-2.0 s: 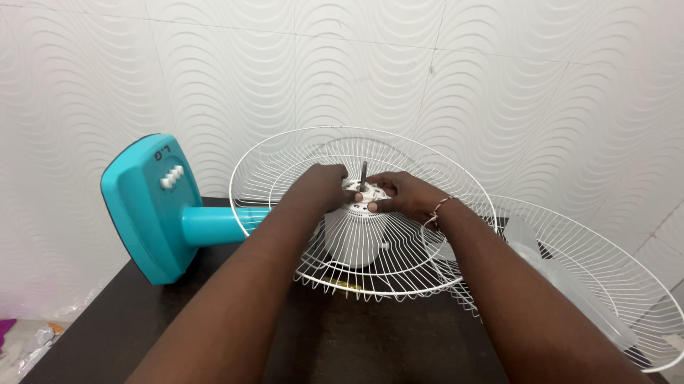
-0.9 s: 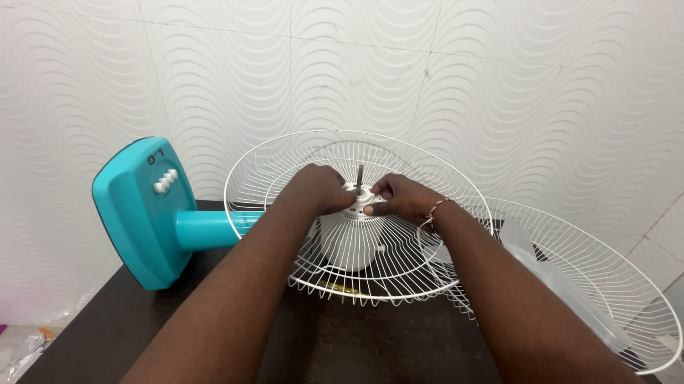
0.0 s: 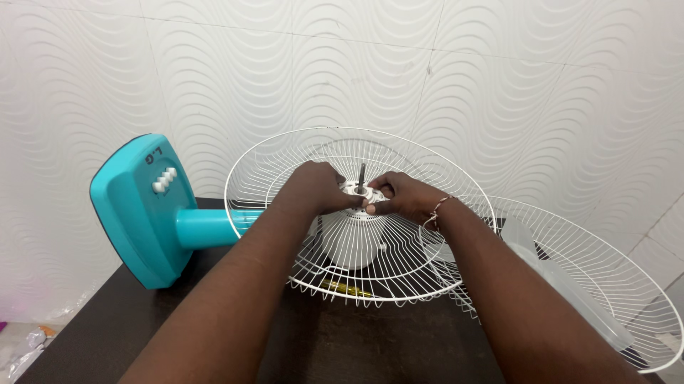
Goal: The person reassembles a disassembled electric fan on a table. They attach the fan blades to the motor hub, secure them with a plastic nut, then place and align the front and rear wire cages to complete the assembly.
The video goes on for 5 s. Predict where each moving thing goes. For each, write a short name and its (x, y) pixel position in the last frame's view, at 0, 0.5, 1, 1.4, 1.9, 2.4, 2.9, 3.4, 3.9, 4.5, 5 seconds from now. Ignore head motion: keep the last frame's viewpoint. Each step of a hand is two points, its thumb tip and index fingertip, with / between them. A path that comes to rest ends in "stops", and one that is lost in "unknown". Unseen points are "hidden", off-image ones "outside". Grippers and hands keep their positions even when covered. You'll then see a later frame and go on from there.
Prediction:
left hand: (361, 206)/(336, 199) (345, 193)/(342, 182) (367, 205)/(335, 200) (347, 199)/(340, 183) (361, 202)/(338, 186) (367, 207)/(335, 197) (343, 193)/(341, 185) (364, 208)/(335, 201) (370, 208)/(335, 199) (343, 199)/(341, 189) (366, 207)/(331, 199)
right hand: (368, 214)/(374, 193) (366, 211)/(371, 174) (364, 214)/(366, 191) (367, 212)/(375, 203) (363, 214)/(365, 184) (361, 228)/(369, 185) (365, 216)/(374, 203) (362, 222)/(361, 186) (359, 233)/(368, 187) (362, 219)/(377, 209) (361, 222)/(363, 185)

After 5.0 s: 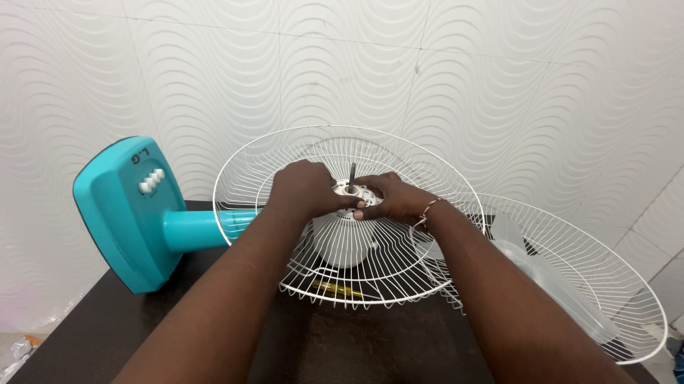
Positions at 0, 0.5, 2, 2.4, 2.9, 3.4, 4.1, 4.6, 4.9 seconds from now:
left hand: (358, 207)/(323, 200) (350, 211)/(325, 199) (336, 194)/(332, 190) (338, 193)/(334, 187) (360, 204)/(322, 190) (362, 211)/(320, 192) (343, 213)/(329, 192) (338, 212)/(324, 201) (338, 219)/(323, 209)
right hand: (353, 222)/(355, 185) (353, 219)/(365, 193) (360, 218)/(357, 180) (357, 218)/(359, 184) (357, 216)/(357, 187) (355, 217)/(360, 184) (357, 216)/(368, 197) (355, 219)/(367, 195) (358, 226)/(367, 206)

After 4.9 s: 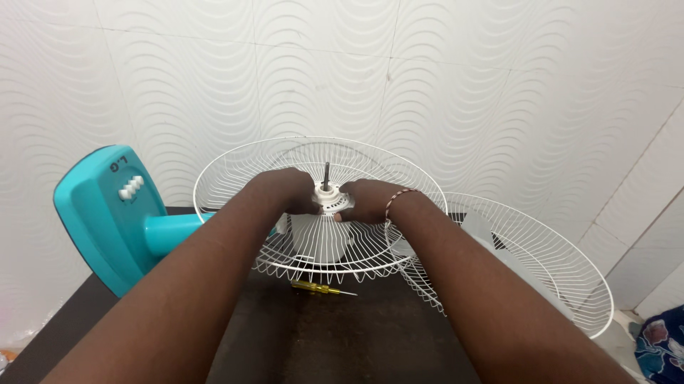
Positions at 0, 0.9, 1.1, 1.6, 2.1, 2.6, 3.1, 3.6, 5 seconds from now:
white plastic guard locking ring: (327, 194) (342, 197) stops
translucent three-blade fan propeller: (483, 244) (483, 244) (483, 244) (483, 244) (480, 248) (487, 238) (532, 219) (577, 202) (370, 171)
left hand: (317, 215)/(302, 206) (448, 207)/(439, 187) (479, 217)/(473, 200) (499, 263)/(492, 253) (473, 276)/(464, 242) (462, 246)/(461, 244) (496, 235)/(499, 230) (549, 220)/(571, 197) (344, 172)/(357, 167)
right hand: (335, 221)/(344, 202) (443, 207)/(447, 176) (478, 217)/(475, 187) (498, 265)/(503, 237) (478, 281)/(492, 249) (491, 273)/(505, 239) (535, 253)/(552, 229) (577, 232)/(604, 207) (388, 193)/(386, 169)

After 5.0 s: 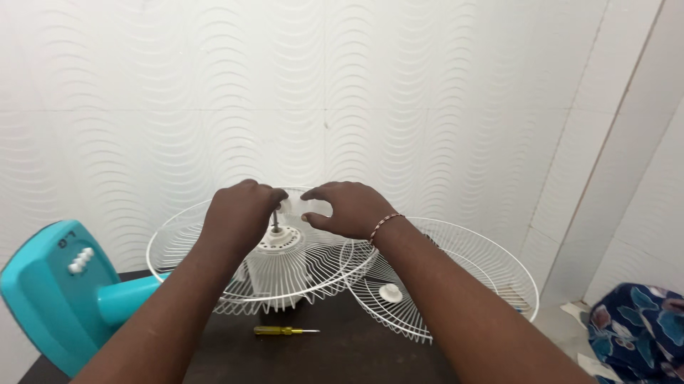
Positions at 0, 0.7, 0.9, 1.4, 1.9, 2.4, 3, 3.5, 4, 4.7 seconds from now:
translucent three-blade fan propeller: (291, 204) (277, 197) (278, 197) (275, 196) (277, 196) (271, 204) (270, 203) (271, 208) (272, 213) (274, 217)
left hand: (267, 208)/(280, 201) (256, 201)/(270, 196) (254, 200)/(271, 194) (260, 201)/(272, 195) (263, 201)/(273, 195) (251, 205)/(264, 199) (244, 216)/(260, 200) (268, 212)/(272, 201) (260, 240)/(267, 216) (268, 242)/(271, 216)
right hand: (306, 221)/(306, 200) (290, 214)/(301, 203) (291, 214)/(303, 203) (292, 212)/(306, 202) (291, 214)/(308, 200) (284, 203)/(299, 206) (293, 212)/(279, 205) (277, 218)/(272, 212) (287, 221)/(281, 219) (300, 221)/(282, 210)

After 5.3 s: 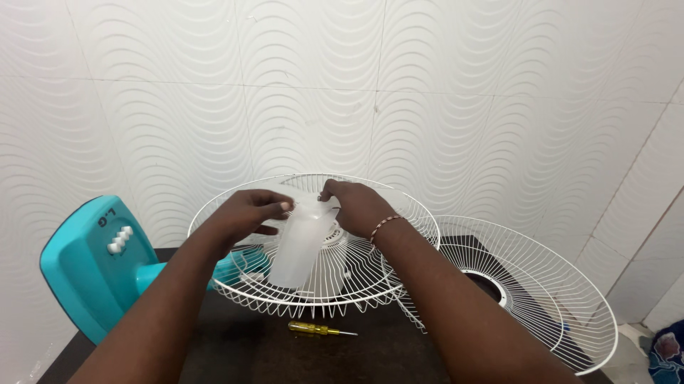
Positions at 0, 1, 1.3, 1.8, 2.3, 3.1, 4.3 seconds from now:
left hand: (286, 208)/(289, 205) (291, 258)/(285, 239) (295, 268)/(293, 239) (298, 267)/(295, 237) (300, 263)/(300, 234) (304, 237)/(299, 234) (305, 205)/(311, 194)
right hand: (341, 214)/(326, 199) (293, 234)/(321, 179) (306, 217)/(317, 198) (326, 234)/(316, 197) (334, 208)/(318, 196) (315, 204)/(321, 199) (318, 206)/(320, 195)

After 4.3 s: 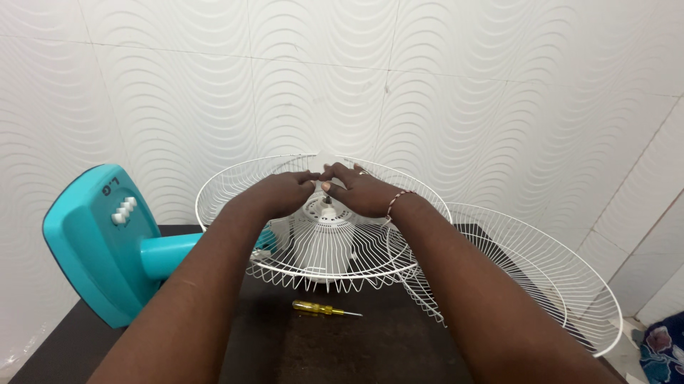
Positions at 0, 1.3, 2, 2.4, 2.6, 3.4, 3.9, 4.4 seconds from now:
white plastic blade cap nut: (435, 283) (435, 283) (439, 281) (442, 280) (443, 280) (459, 287) (471, 293) (519, 331)
left hand: (309, 186)/(315, 175) (313, 182)/(310, 174) (495, 260)/(503, 223) (465, 298)/(465, 274) (456, 313)/(444, 283) (455, 310)/(445, 288) (464, 291)/(457, 278) (523, 328)/(506, 305)
right hand: (323, 186)/(324, 176) (345, 203)/(345, 196) (461, 238)/(468, 212) (456, 303)/(448, 283) (456, 304)/(450, 281) (455, 313)/(449, 280) (452, 304)/(449, 289) (457, 295)/(450, 287)

